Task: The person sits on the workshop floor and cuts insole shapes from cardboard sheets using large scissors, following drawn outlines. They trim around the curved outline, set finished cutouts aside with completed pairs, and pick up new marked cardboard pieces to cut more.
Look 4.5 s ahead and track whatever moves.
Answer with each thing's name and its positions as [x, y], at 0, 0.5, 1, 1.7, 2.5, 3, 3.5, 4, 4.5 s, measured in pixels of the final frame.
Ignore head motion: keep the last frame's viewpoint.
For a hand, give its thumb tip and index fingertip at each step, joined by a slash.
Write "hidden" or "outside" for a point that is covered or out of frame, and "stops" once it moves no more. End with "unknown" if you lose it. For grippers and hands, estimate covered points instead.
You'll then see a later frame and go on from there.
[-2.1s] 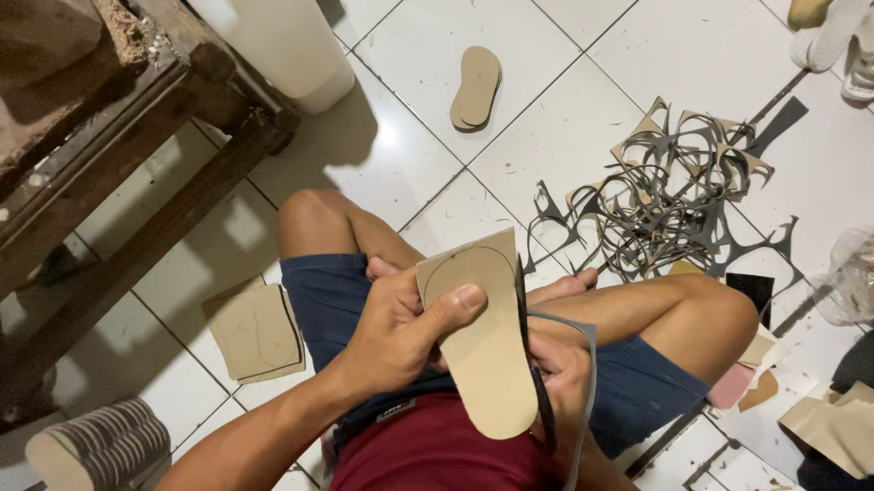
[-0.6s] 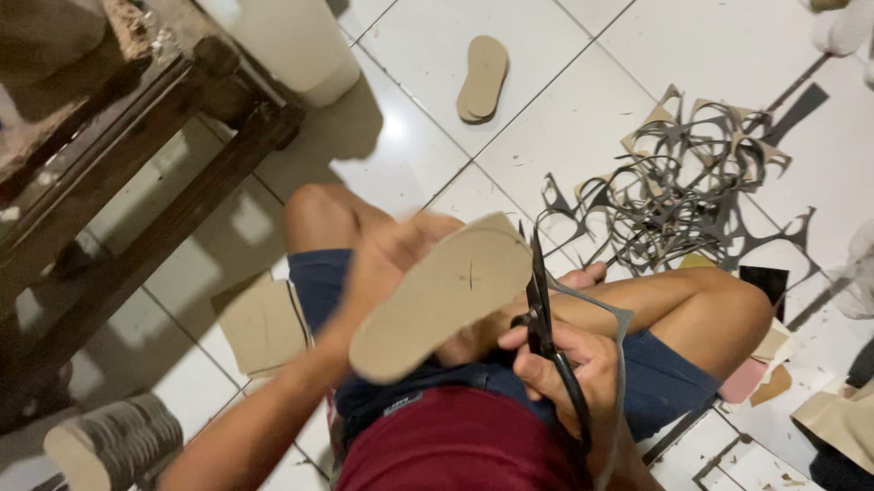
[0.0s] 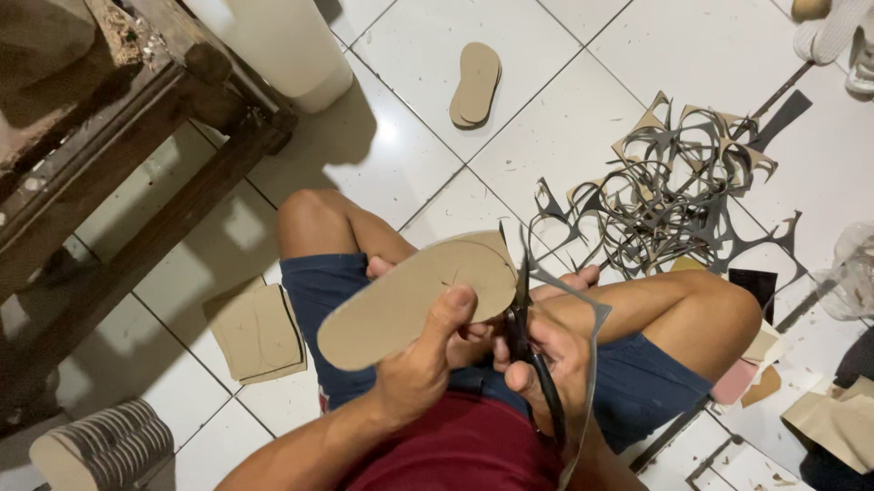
large black scissors: [524, 338] [520, 342] [521, 346] [512, 351] [545, 337] [581, 328] [565, 321] [566, 330] [551, 316]
tan insole cutout with grey back: [418, 300] [402, 283] [406, 284] [410, 278] [421, 281] [496, 325] [519, 302] [503, 292] [503, 281]
thin grey offcut strip: [601, 312] [607, 326] [599, 329] [594, 304] [508, 276] stops
left hand: [456, 296]/[478, 303] [450, 288]/[464, 302] [457, 293]/[470, 301] [446, 305]/[455, 305] [437, 314]/[438, 317] [498, 284]/[519, 288] [506, 305]/[515, 298] [495, 293]/[501, 290] [490, 267]/[495, 248]
right hand: [515, 374]/[486, 321] [504, 377]/[489, 343] [505, 385]/[500, 365] [506, 393]/[502, 375] [523, 356]/[523, 362] [535, 346]/[527, 327] [564, 313]/[556, 277] [523, 340]/[525, 327] [543, 315]/[516, 303]

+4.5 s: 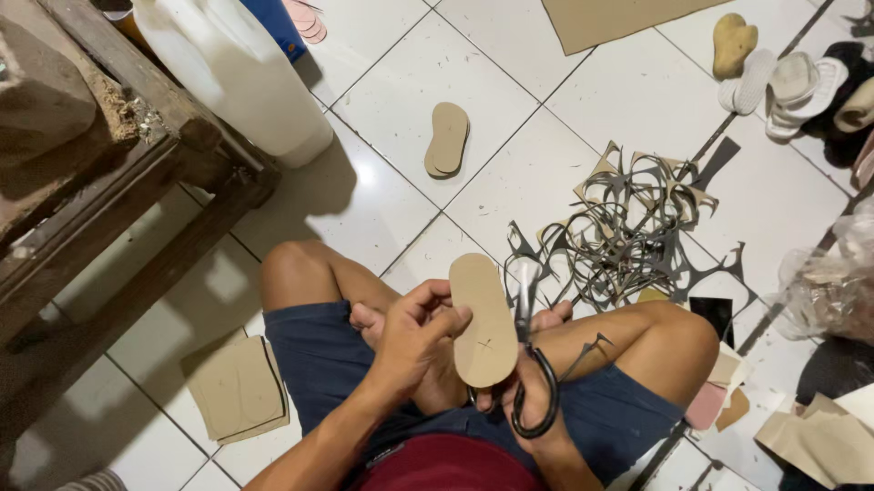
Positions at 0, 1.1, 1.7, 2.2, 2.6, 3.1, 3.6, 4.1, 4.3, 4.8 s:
large black scissors: [529, 352] [679, 335] [606, 324] [466, 333] [451, 352] [452, 344] [477, 318] [562, 330] [546, 336] [508, 362]
tan insole cutout with grey back: [482, 319] [446, 139] stops
cardboard sheet with drawn outlines: [232, 383] [232, 383] [232, 383] [232, 383] [205, 401] [210, 393] [415, 298] [484, 317] [424, 227] [457, 231]
thin grey offcut strip: [595, 344] [504, 278] [490, 313] [490, 313] [490, 313] [490, 313] hidden hidden hidden hidden
left hand: [467, 309]/[471, 291] [486, 282]/[489, 276] [479, 338]/[475, 299] [371, 320]/[365, 303] [259, 354]/[209, 336] [265, 360]/[197, 339] [411, 326]/[376, 284] [447, 303]/[473, 316] [438, 266]/[453, 269] [455, 301]/[473, 302]
right hand: [521, 351]/[495, 341] [664, 322]/[633, 318] [581, 318]/[597, 306] [451, 349]/[464, 336] [434, 360]/[437, 368] [441, 359]/[440, 368] [439, 339]/[445, 329] [535, 340]/[525, 325] [539, 347]/[510, 342] [505, 395]/[478, 341]

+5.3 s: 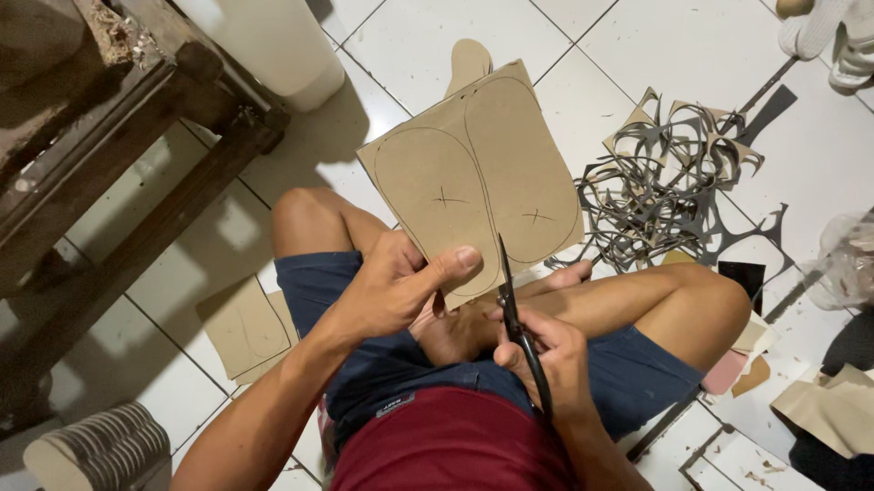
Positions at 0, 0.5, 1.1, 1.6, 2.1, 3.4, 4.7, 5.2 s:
large black scissors: [515, 321] [507, 326] [515, 337] [528, 348] [523, 341] [521, 341] [520, 331] [526, 342]
cardboard sheet with drawn outlines: [471, 184] [455, 208] [477, 241] [502, 253] [501, 253] [534, 288] [531, 294] [444, 243]
tan insole cutout with grey back: hidden hidden hidden hidden hidden [446, 335] [418, 304] [422, 313]
left hand: [468, 250]/[470, 278] [445, 248]/[452, 265] [459, 279]/[465, 304] [471, 281]/[482, 299] [454, 260]/[459, 288] [463, 287]/[478, 293] [465, 291]/[474, 277] [463, 303]/[482, 295]
right hand: [493, 353]/[495, 314] [488, 350]/[495, 337] [488, 347]/[499, 338] [504, 347]/[510, 319] [498, 359]/[497, 342] [502, 360]/[501, 349] [501, 358]/[489, 318] [512, 366]/[494, 328]

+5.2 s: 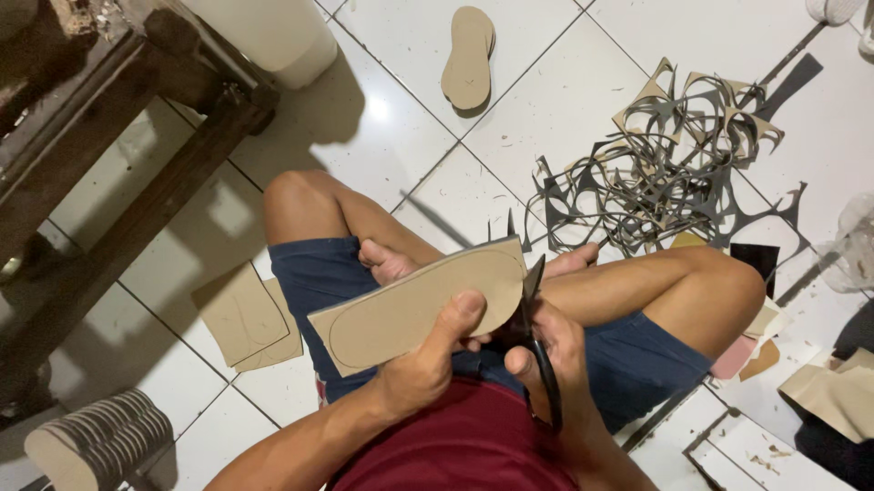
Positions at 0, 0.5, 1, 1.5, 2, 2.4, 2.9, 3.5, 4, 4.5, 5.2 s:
large black scissors: [530, 334] [528, 335] [523, 335] [523, 340] [515, 344] [514, 352] [523, 356] [526, 329] [533, 345] [526, 351] [520, 357]
cardboard sheet with drawn outlines: [444, 229] [460, 211] [470, 209] [473, 214] [477, 220] [506, 244] hidden hidden [469, 248] [498, 244] [457, 249]
tan insole cutout with grey back: [421, 304] [418, 290] [403, 261] [412, 234] [422, 250] [436, 267] [458, 299] [479, 339] [489, 358] [467, 373] [428, 381]
left hand: [464, 294]/[484, 285] [461, 290]/[484, 297] [450, 278]/[466, 287] [431, 252]/[441, 255] [424, 252]/[430, 272] [441, 264]/[438, 287] [461, 292]/[464, 318] [466, 299]/[479, 303] [477, 310]/[498, 311] [475, 308]/[493, 318] [465, 322]/[450, 339]
right hand: [516, 361]/[497, 318] [520, 365]/[499, 323] [517, 374]/[490, 332] [512, 386]/[495, 352] [502, 388]/[502, 365] [493, 390]/[498, 361] [495, 357]/[494, 334] [515, 349]/[507, 325] [507, 349]/[502, 336] [500, 355]/[496, 342] [495, 373]/[495, 358]

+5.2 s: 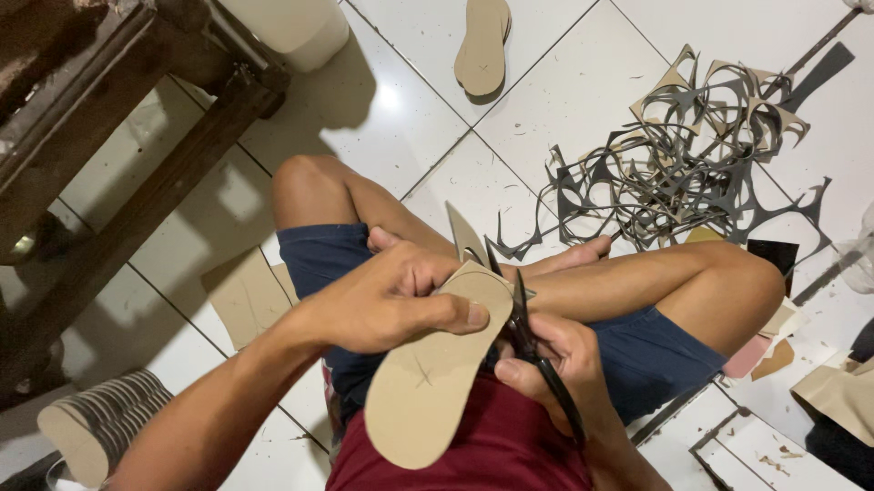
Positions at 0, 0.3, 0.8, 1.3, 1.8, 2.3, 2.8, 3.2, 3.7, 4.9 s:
large black scissors: [529, 348] [540, 323] [540, 334] [537, 333] [525, 336] [519, 332] [522, 336] [577, 318] [555, 300] [597, 291]
cardboard sheet with drawn outlines: [467, 236] [477, 206] [497, 215] [515, 233] [505, 216] [517, 223] [517, 217] [513, 180] stops
tan insole cutout with grey back: [434, 368] [435, 309] [430, 305] [418, 286] [406, 261] [408, 249] [416, 241] [487, 278] [496, 259] [518, 250]
left hand: [474, 310]/[458, 327] [459, 227]/[456, 256] [477, 281]/[504, 283] [470, 276]/[486, 294] [463, 273]/[473, 302] [465, 274]/[462, 292] [460, 273]/[458, 284] [473, 259]/[491, 216] [482, 262]/[497, 245] [514, 254]/[524, 241]
right hand: [502, 363]/[503, 348] [515, 350]/[511, 342] [526, 362]/[507, 309] [527, 367]/[508, 326] [514, 370]/[488, 327] [510, 375]/[506, 338] [504, 373]/[505, 350] [530, 335]/[522, 309] [531, 316]/[524, 311] [578, 288]/[562, 296]

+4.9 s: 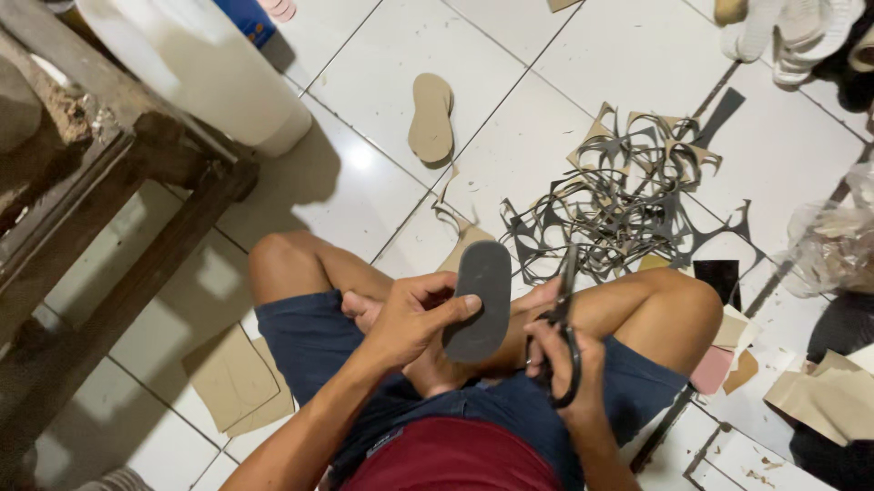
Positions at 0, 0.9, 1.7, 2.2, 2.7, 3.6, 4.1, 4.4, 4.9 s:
large black scissors: [560, 327] [536, 326] [606, 331] [471, 231] [532, 366] [523, 370] [512, 373] stops
cardboard sheet with drawn outlines: [464, 239] [464, 239] [475, 250] [389, 307] [449, 309] [454, 374] [442, 383] [430, 388] [408, 389]
tan insole cutout with grey back: [478, 300] [481, 312] [543, 280] [424, 121] stops
left hand: [474, 304]/[482, 291] [453, 324]/[465, 289] [469, 265]/[466, 219] [396, 289]/[393, 296] [441, 276]/[453, 266] [461, 321]/[451, 354] [451, 325]/[437, 363] [457, 332]/[431, 368] [454, 338]/[387, 367]
right hand: [542, 327]/[530, 336] [507, 337]/[499, 328] [563, 327]/[570, 320] [444, 232]/[464, 236] [510, 361]/[494, 373] [499, 352]/[490, 334] [485, 369]/[484, 364] [485, 380]/[481, 352] [483, 391]/[477, 358]

